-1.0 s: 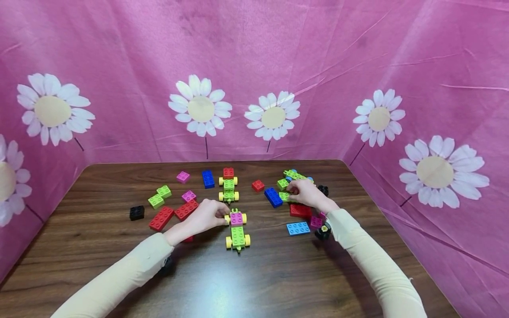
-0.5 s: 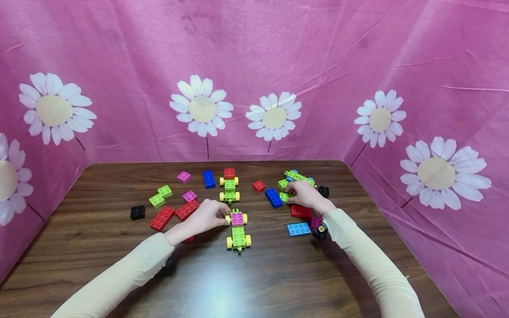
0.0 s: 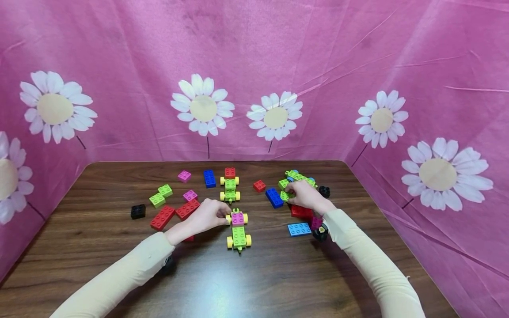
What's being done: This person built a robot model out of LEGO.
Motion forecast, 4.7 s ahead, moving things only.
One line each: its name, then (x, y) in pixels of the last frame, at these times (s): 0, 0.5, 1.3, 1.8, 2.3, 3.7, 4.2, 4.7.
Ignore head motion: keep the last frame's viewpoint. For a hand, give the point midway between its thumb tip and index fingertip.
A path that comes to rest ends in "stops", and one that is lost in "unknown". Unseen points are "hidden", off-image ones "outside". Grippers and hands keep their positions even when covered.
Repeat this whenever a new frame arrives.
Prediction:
small lime green square brick: (285, 196) (283, 191) (258, 204) (250, 211) (242, 215) (238, 216) stops
right hand: (292, 198) (290, 194) (264, 207) (254, 216) (245, 218) (239, 221) stops

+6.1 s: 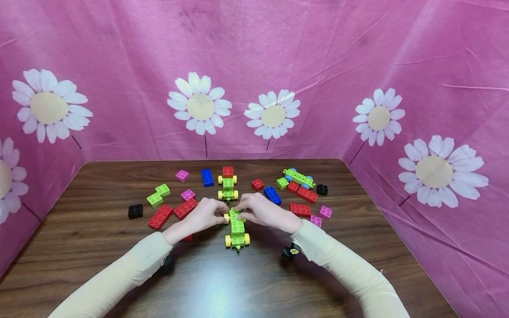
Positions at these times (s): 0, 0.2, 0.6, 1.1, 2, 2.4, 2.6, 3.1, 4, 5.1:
right hand: (239, 217) (238, 217) (238, 217) (238, 217) (238, 217) (238, 217) (239, 217) (251, 194) (261, 185) (256, 191)

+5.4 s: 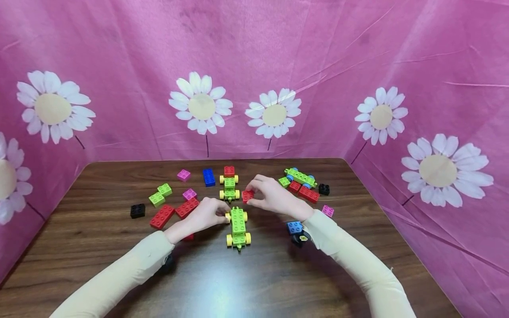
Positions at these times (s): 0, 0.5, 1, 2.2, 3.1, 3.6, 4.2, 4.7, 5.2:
small red square brick: (248, 196) (242, 207) (240, 211) stops
right hand: (251, 199) (245, 211) (242, 215) stops

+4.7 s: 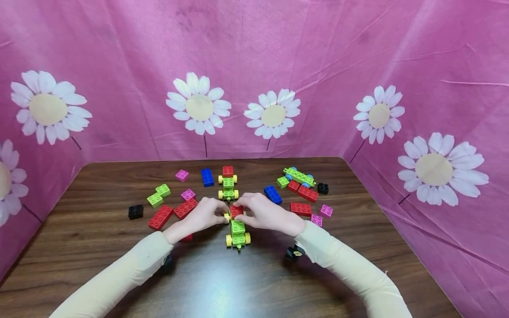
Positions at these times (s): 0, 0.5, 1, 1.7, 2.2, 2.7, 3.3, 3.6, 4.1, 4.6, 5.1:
right hand: (238, 215) (239, 214) (239, 215) (240, 215) (240, 215) (240, 215) (247, 212) (265, 210) (295, 222) (297, 230) (296, 233)

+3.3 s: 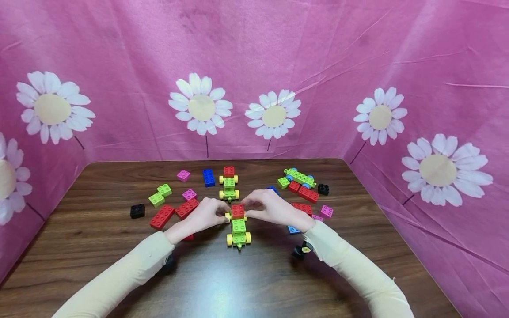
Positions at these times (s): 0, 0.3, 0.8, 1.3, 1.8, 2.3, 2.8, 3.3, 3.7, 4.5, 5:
small red square brick: (238, 211) (238, 211) (238, 211) (240, 210) (242, 208) (242, 208) (242, 202) (246, 194) (247, 191) (250, 185) (249, 181)
lime green brick car with yellow wheels: (238, 228) (239, 229) (238, 228) (240, 226) (242, 224) (242, 225) (242, 219) (245, 211) (246, 207) (250, 200) (249, 196)
lime green brick car with yellow wheels and red top: (229, 185) (229, 185) (229, 185) (229, 185) (229, 185) (229, 185) (229, 185) (229, 185) (229, 180) (228, 177) (229, 174)
light blue flat plate: (297, 228) (297, 228) (297, 228) (296, 227) (290, 229) (288, 230) (284, 231) (276, 235) (274, 236) (255, 237) (245, 235)
left hand: (233, 218) (233, 217) (233, 217) (235, 216) (237, 213) (243, 204) (245, 204) (249, 196) (249, 193) (252, 186) (251, 181)
right hand: (248, 212) (265, 210) (296, 223) (298, 230) (297, 233) (298, 234) (294, 235) (287, 239) (286, 238) (267, 241) (257, 239)

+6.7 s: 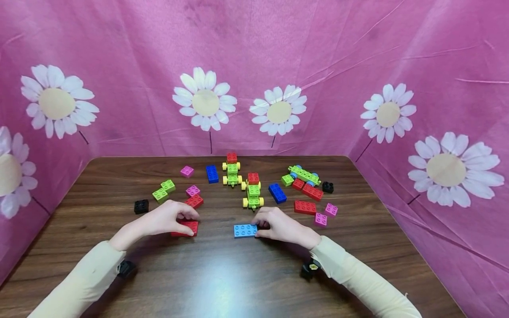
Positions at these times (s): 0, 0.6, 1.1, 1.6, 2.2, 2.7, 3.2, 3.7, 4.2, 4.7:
long red brick: (185, 229) (186, 228) (204, 222) (219, 220) (226, 222) (229, 223) stops
left hand: (199, 229) (196, 231) (213, 224) (228, 223) (235, 225) (240, 226) stops

